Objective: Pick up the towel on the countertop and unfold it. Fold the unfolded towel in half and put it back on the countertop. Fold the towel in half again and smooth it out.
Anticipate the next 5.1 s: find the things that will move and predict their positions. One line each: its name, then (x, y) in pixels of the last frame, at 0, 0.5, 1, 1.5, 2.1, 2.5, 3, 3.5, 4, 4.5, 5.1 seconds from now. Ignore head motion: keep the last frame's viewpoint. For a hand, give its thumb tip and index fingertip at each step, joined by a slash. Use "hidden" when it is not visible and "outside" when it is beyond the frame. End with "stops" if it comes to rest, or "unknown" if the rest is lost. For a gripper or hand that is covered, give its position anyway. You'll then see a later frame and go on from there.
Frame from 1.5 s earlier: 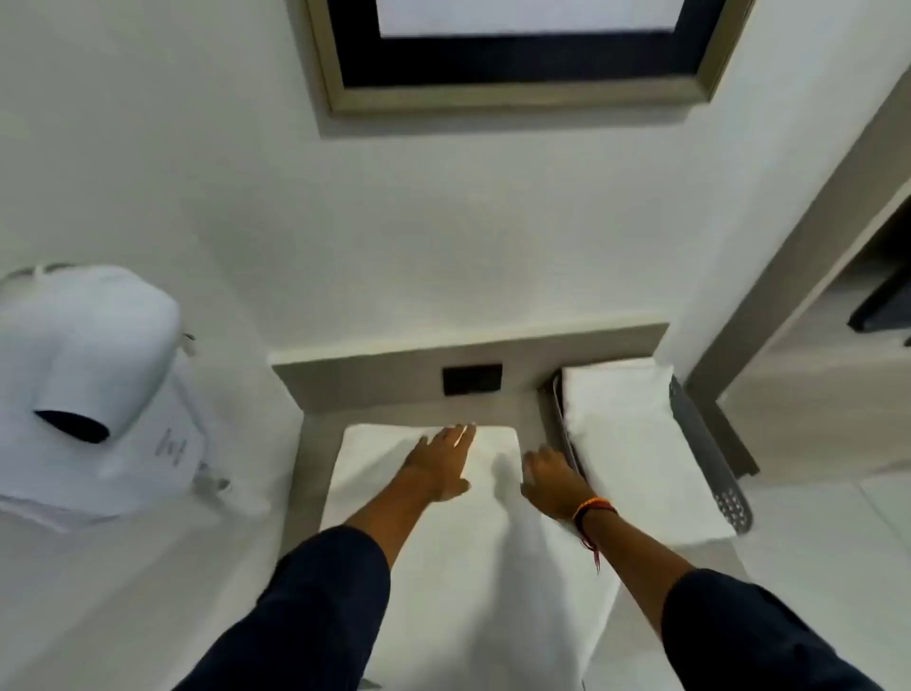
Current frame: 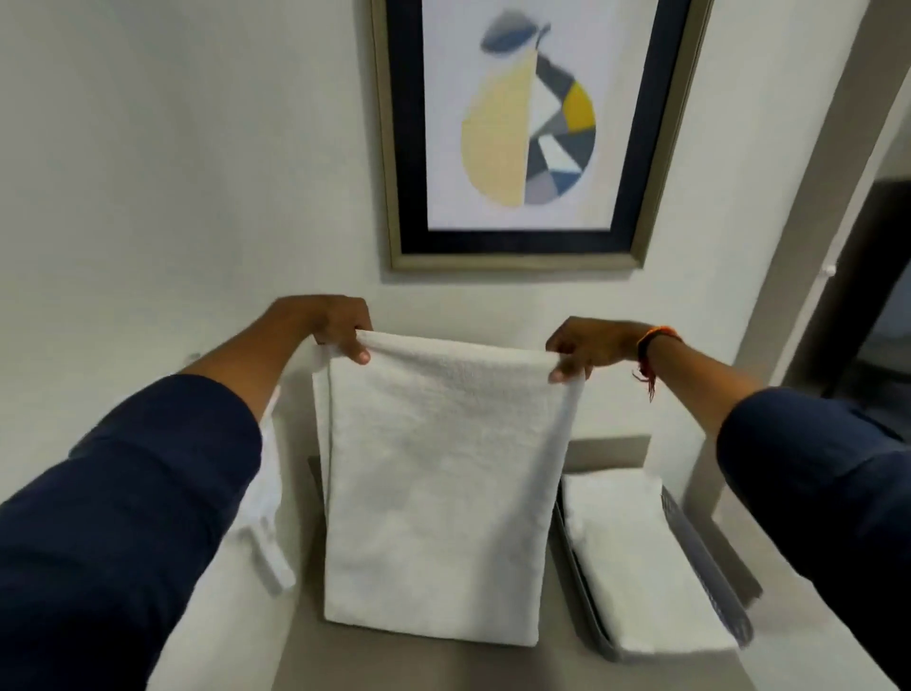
white towel: (441, 484) (432, 323) (442, 372) (429, 358) (473, 671) (450, 623) (442, 632) (447, 599) (445, 593) (450, 663) (466, 675)
left hand: (361, 366)/(344, 350) (306, 117)/(298, 107) (325, 178)/(314, 165) (313, 188)/(304, 184) (355, 654)/(368, 665) (361, 548)/(350, 544) (444, 620)/(412, 589) (446, 580)/(424, 546) outside/(399, 650) outside/(397, 683) (416, 624)/(411, 605)
right hand: (553, 383)/(575, 367) (568, 103)/(566, 96) (545, 158)/(545, 146) (557, 194)/(556, 188) unknown

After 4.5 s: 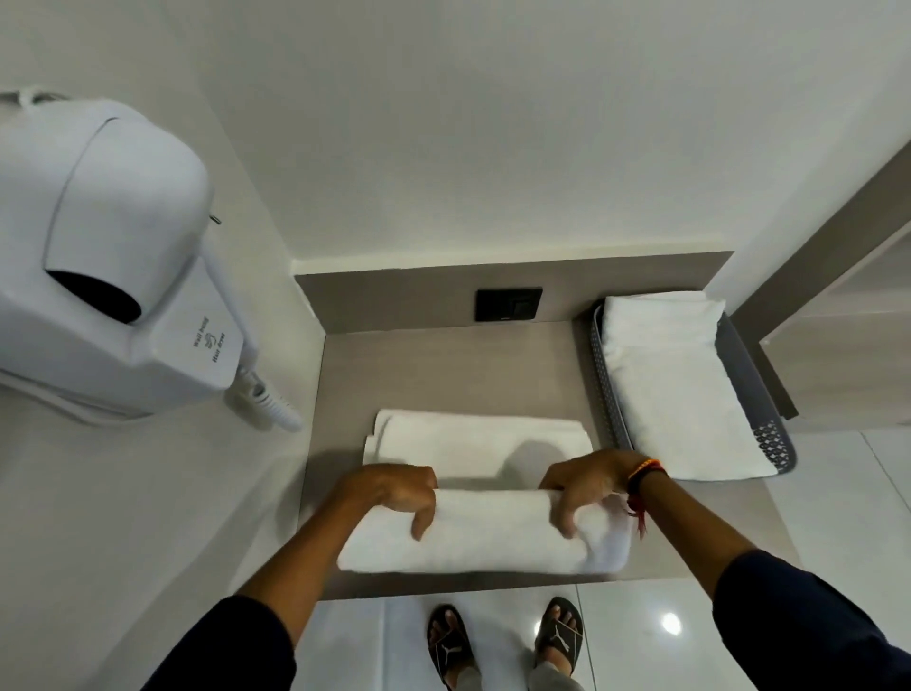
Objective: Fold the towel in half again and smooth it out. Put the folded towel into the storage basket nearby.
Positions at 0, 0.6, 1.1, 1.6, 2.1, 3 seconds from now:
white towel: (484, 499) (495, 498) (489, 501) (502, 477) (532, 489) (710, 402)
left hand: (420, 535)/(428, 511) (442, 454)/(435, 434) (501, 493)/(488, 445) (489, 439)/(434, 425) (529, 467)/(473, 420) (706, 366)/(655, 333)
right hand: (570, 535)/(558, 529) (542, 460)/(544, 425) (503, 502)/(511, 448) (508, 430)/(539, 383) (535, 486)/(553, 421) (725, 359)/(734, 335)

